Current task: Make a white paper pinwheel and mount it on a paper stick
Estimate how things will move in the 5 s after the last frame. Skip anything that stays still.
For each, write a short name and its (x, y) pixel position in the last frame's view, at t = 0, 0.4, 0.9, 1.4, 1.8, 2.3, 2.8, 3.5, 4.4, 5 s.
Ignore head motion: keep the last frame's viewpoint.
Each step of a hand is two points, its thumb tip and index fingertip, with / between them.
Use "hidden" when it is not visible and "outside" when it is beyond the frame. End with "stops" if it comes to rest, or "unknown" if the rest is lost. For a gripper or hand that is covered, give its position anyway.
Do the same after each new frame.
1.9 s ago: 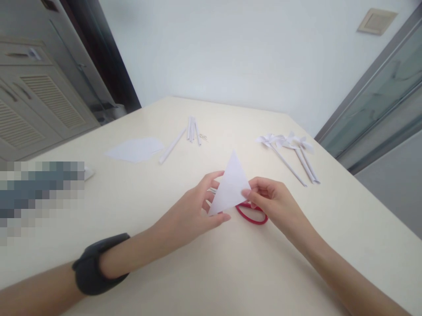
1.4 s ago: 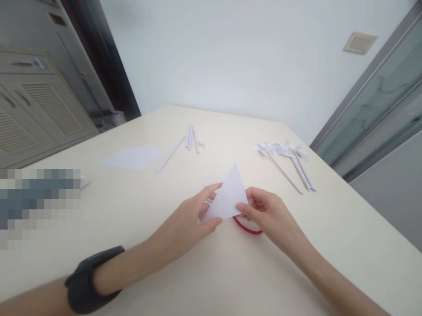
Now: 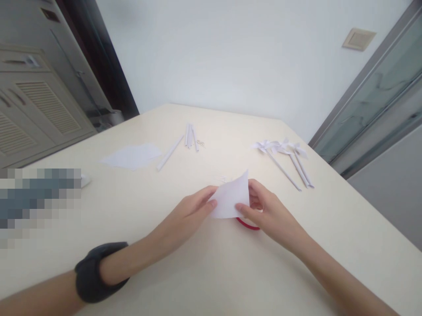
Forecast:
creased white paper square: (231, 198) (227, 201) (223, 199) (222, 200) (223, 203) (226, 196) (227, 194) (228, 184) (211, 156) (202, 146)
red-handled scissors: (243, 222) (243, 222) (243, 222) (243, 222) (243, 222) (243, 222) (243, 222) (243, 222) (239, 193) (253, 183)
left hand: (220, 199)/(231, 193) (219, 199)/(227, 191) (220, 194)/(225, 194) (219, 192)/(227, 193) (223, 204)/(229, 196) (217, 199)/(225, 188) (210, 193)/(214, 189) (205, 180)/(210, 179) (193, 164)/(192, 171) (186, 161)/(191, 153)
right hand: (240, 203)/(237, 197) (240, 204)/(240, 197) (238, 206)/(237, 196) (235, 208)/(235, 198) (237, 199)/(238, 196) (245, 190)/(251, 198) (243, 192)/(248, 198) (260, 176)/(254, 193) (244, 198)/(241, 193) (250, 186)/(255, 195)

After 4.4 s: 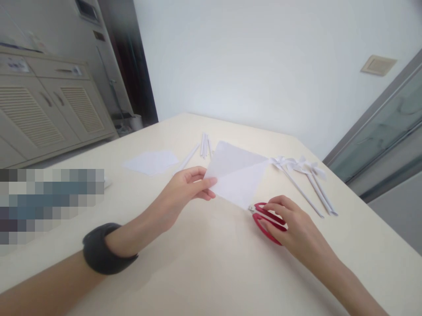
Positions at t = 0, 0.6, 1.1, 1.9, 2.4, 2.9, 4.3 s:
creased white paper square: (235, 173) (228, 162) (230, 158) (232, 161) (236, 166) stops
red-handled scissors: (261, 215) (290, 211) (290, 216) (280, 229) stops
left hand: (218, 180)/(215, 186) (211, 175)/(217, 167) (215, 173)/(212, 179) (213, 178)/(207, 180) (219, 181)/(214, 183) (219, 182)/(212, 186) (219, 185)/(214, 188)
right hand: (264, 220)/(259, 214) (281, 212)/(281, 221) (294, 212)/(271, 228) (275, 227)/(263, 246) (272, 234)/(272, 254) (270, 230)/(261, 251) (277, 227)/(273, 255)

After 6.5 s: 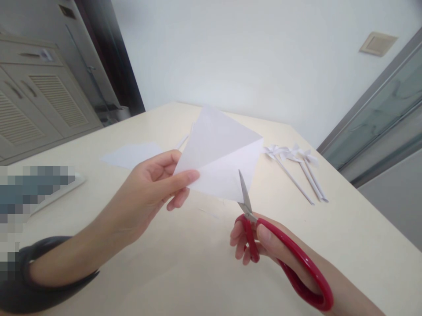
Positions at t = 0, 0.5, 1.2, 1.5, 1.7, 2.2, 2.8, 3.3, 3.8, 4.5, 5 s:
creased white paper square: (220, 157) (220, 156) (220, 156) (220, 155) (220, 155) (222, 158) (223, 159) (224, 160) (225, 162) stops
left hand: (200, 176)/(190, 180) (200, 175)/(193, 180) (200, 174)/(193, 179) (200, 178)/(193, 178) (200, 176)/(194, 178) (198, 177)/(195, 181) (198, 177)/(193, 182) (198, 180)/(195, 181) (199, 179)/(198, 179) (201, 181)/(200, 182) (202, 183)/(198, 186)
right hand: (256, 225)/(245, 251) (256, 220)/(239, 248) (253, 220)/(239, 249) (255, 222)/(238, 249) (255, 222)/(242, 251) (251, 220)/(237, 248) (252, 223)/(243, 252) (252, 223)/(252, 262) (252, 227)/(247, 260) (250, 226)/(242, 254) (248, 225)/(240, 257)

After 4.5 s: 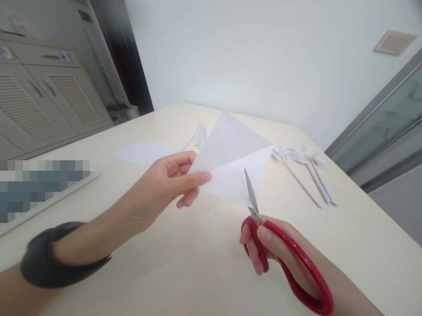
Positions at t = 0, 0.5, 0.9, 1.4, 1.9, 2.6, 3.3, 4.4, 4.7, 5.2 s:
creased white paper square: (234, 161) (235, 161) (235, 162) (235, 163) (237, 164) (238, 166) (240, 170) (241, 171) stops
left hand: (209, 177)/(207, 178) (210, 179)/(205, 182) (210, 179)/(206, 182) (212, 178)/(209, 181) (212, 179)/(205, 183) (212, 181)/(207, 185) (217, 185)/(209, 190) (222, 186)/(209, 189) (217, 187)/(202, 191) (221, 189)/(210, 190)
right hand: (257, 223)/(248, 251) (255, 222)/(246, 253) (255, 225)/(250, 254) (255, 224)/(245, 250) (255, 224)/(248, 254) (255, 226)/(246, 254) (257, 226)/(250, 254) (255, 227)/(253, 259) (253, 228)/(249, 256) (253, 224)/(247, 252)

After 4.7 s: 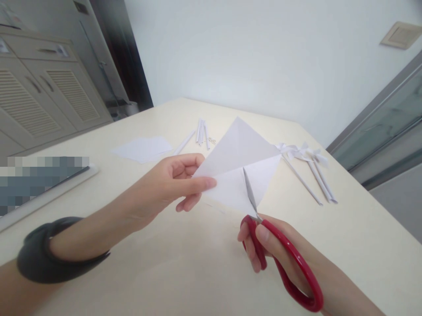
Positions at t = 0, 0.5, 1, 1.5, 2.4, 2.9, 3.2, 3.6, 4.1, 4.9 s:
creased white paper square: (241, 168) (242, 169) (242, 169) (244, 172) (245, 173) (245, 176) (244, 176) stops
left hand: (217, 183)/(202, 187) (221, 185)/(210, 187) (218, 188)/(208, 186) (220, 189)/(208, 189) (223, 191)/(208, 191) (222, 191)/(212, 193) (221, 192)/(210, 195) (219, 181)/(209, 194) (219, 188)/(209, 200) (219, 192)/(210, 203)
right hand: (254, 224)/(249, 252) (253, 221)/(247, 249) (251, 219)/(248, 247) (253, 223)/(245, 248) (253, 222)/(244, 245) (252, 223)/(245, 250) (253, 223)/(248, 255) (254, 223)/(247, 253) (255, 224)/(244, 251) (254, 222)/(245, 250)

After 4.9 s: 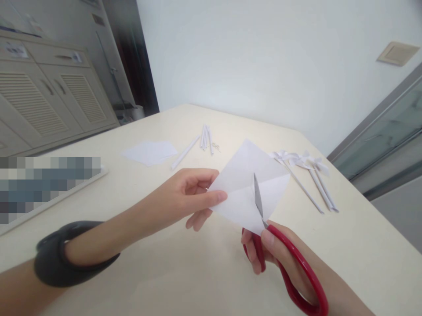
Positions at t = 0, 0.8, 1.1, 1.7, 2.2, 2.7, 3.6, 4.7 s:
creased white paper square: (250, 184) (248, 185) (249, 186) (250, 187) (252, 189) (251, 191) (251, 193) (245, 208)
red-handled scissors: (268, 231) (269, 230) (269, 231) (270, 231) (271, 231) (269, 232) (270, 232) (306, 203)
left hand: (227, 196)/(218, 206) (229, 197)/(218, 209) (232, 198)/(217, 208) (231, 198)/(218, 209) (232, 200)/(221, 211) (232, 202)/(221, 212) (233, 200)/(221, 213) (221, 204)/(209, 215)
right hand: (259, 227)/(250, 255) (259, 228)/(256, 260) (259, 228)/(258, 259) (258, 224)/(258, 259) (257, 228)/(259, 260) (259, 227)/(256, 257) (263, 230)/(259, 258) (294, 199)/(277, 209)

